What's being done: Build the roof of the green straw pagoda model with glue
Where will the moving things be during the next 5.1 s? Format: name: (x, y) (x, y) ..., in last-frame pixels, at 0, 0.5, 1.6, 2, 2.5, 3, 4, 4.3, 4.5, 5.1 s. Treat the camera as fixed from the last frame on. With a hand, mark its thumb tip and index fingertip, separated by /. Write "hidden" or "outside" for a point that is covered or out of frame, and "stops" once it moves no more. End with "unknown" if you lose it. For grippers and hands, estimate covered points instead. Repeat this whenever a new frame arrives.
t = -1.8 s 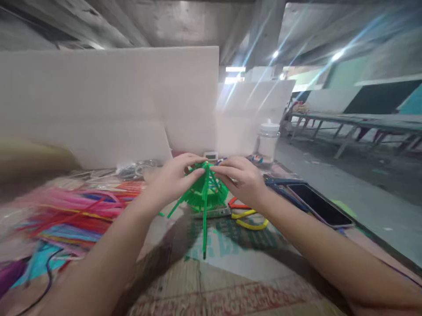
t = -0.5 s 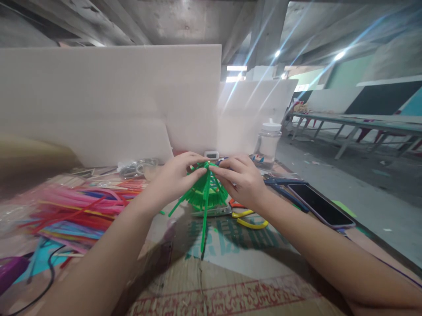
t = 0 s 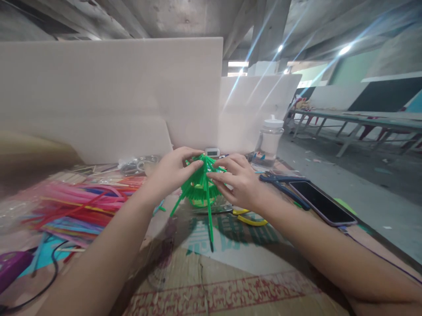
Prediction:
long green straw: (209, 206) (207, 201) (206, 206) (203, 204) (202, 206) (205, 203) (202, 205) (203, 204) (198, 197) (199, 196)
left hand: (202, 161)/(206, 155) (199, 168)/(201, 152) (204, 170)/(202, 153) (203, 170)/(202, 153) (203, 170)/(202, 153) (205, 168)/(203, 149) (206, 164)/(213, 156) (206, 163)/(211, 155) (197, 153)/(201, 154) (203, 185)/(196, 190)
right hand: (215, 181)/(208, 177) (208, 193)/(224, 205) (200, 188)/(205, 194) (200, 187)/(202, 192) (200, 188)/(202, 193) (215, 187)/(219, 194) (218, 172)/(209, 164) (218, 172)/(210, 162) (231, 167)/(234, 172) (254, 211)/(229, 204)

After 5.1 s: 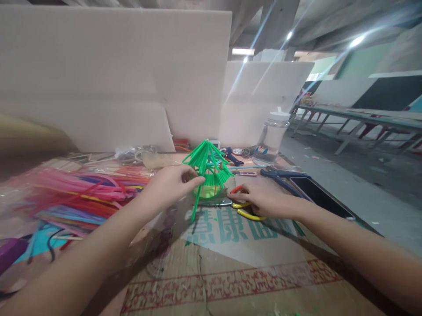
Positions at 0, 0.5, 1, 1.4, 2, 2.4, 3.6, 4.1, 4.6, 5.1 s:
red and yellow scissors: (239, 205) (247, 206) stops
long green straw: (199, 189) (199, 185) (200, 181) (204, 170) hidden hidden (203, 186) stops
left hand: (204, 177)/(196, 183) (204, 169)/(199, 151) (204, 171)/(201, 161) (203, 174)/(201, 165) (199, 168)/(198, 166) (196, 163)/(197, 162) (194, 168)/(191, 173) (182, 152)/(183, 158) (176, 152)/(179, 142) (201, 173)/(203, 151)
right hand: (254, 205)/(229, 197) (246, 176)/(245, 179) (215, 157)/(216, 140) (223, 163)/(222, 154) (223, 166)/(220, 158) (223, 165)/(220, 157) (225, 164)/(221, 157) (224, 164)/(221, 157) (225, 162)/(221, 154) (217, 173)/(208, 169)

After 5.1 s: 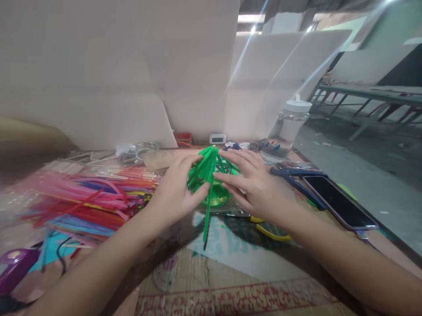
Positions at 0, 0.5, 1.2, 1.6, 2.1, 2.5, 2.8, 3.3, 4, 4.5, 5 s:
red and yellow scissors: (257, 219) (257, 219) (257, 219) (257, 219) (257, 219) (257, 219) (258, 217) (260, 219) (275, 188) (274, 191) (271, 195)
long green straw: (209, 198) (209, 198) (214, 200) (214, 199) (216, 203) (207, 197) (209, 198) (205, 170) (206, 171) hidden hidden
left hand: (206, 183)/(207, 157) (208, 183)/(208, 158) (210, 186)/(209, 162) (211, 186)/(210, 161) (211, 187)/(209, 162) (207, 182)/(206, 156) (211, 192)/(196, 198) (203, 186)/(200, 182) (202, 185)/(201, 177) (198, 187)/(203, 176) (198, 186)/(201, 179)
right hand: (225, 184)/(214, 179) (228, 179)/(216, 169) (229, 174)/(219, 155) (234, 177)/(224, 168) (230, 183)/(220, 179) (244, 180)/(232, 175) (272, 211)/(257, 201) (273, 220)/(249, 213) (275, 200)/(254, 188) (271, 202)/(255, 195) (274, 204)/(257, 202)

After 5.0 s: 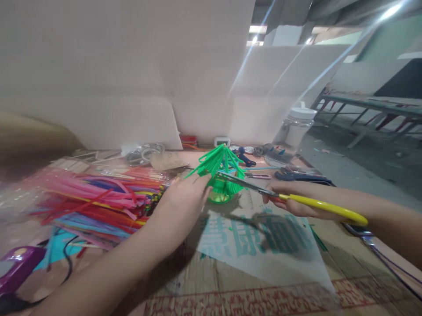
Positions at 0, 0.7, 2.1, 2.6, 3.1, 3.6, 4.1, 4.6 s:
red and yellow scissors: (284, 197) (279, 199) hidden (290, 189) (279, 190) (277, 193) (281, 193) (282, 192)
left hand: (209, 188)/(211, 181) (206, 185)/(209, 180) (209, 187)/(212, 182) (208, 186)/(211, 182) (210, 188)/(212, 184) (211, 189)/(213, 186) (212, 195)/(218, 185) (213, 194)/(218, 187)
right hand: (287, 206)/(267, 205) (275, 209)/(267, 212) unknown

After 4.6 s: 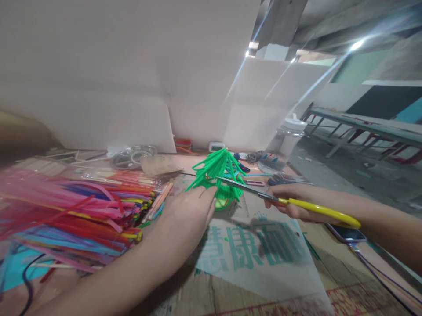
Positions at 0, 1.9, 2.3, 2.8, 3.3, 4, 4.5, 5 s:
green straw pagoda model: (221, 178) (221, 178) (223, 185) (224, 189) (219, 188) (227, 192) (228, 191) (230, 190)
red and yellow scissors: (281, 201) (247, 231) stops
left hand: (210, 202)/(215, 194) (190, 170)/(190, 165) (232, 158)/(223, 149) (230, 166)/(229, 160) (223, 161)/(225, 157) (232, 170)/(233, 162) (234, 174)/(235, 160) (234, 189)/(236, 153)
right hand: (286, 213)/(272, 209) (255, 229)/(249, 227) (233, 160)/(229, 156) (229, 169)/(222, 164) (224, 180)/(218, 158) (233, 167)/(229, 165) (234, 166)/(231, 164) (236, 164)/(233, 163)

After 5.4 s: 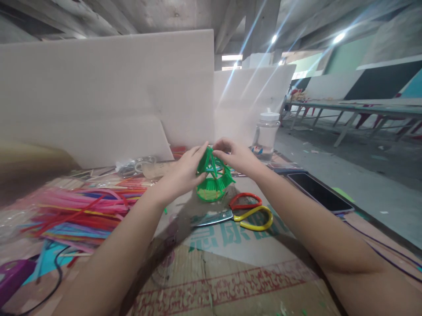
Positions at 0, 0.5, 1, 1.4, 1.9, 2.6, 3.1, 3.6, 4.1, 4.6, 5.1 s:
blue hot glue gun: (229, 159) (229, 159) (228, 157) (232, 152) (253, 139) (244, 159) stops
left hand: (207, 173)/(210, 143) (195, 157)/(194, 158) (202, 153)/(202, 144) (205, 155)/(203, 149) (198, 155)/(202, 154) (199, 158)/(205, 153) (199, 158)/(206, 153) (202, 161)/(205, 153) stops
right hand: (214, 152)/(213, 152) (230, 146)/(232, 150) (225, 164)/(226, 160) (228, 160)/(231, 160) (241, 152)/(241, 150) (228, 170)/(236, 167) (228, 169)/(238, 168) (227, 168)/(237, 167) (227, 170)/(232, 165) (226, 167)/(233, 165) (225, 165)/(234, 164)

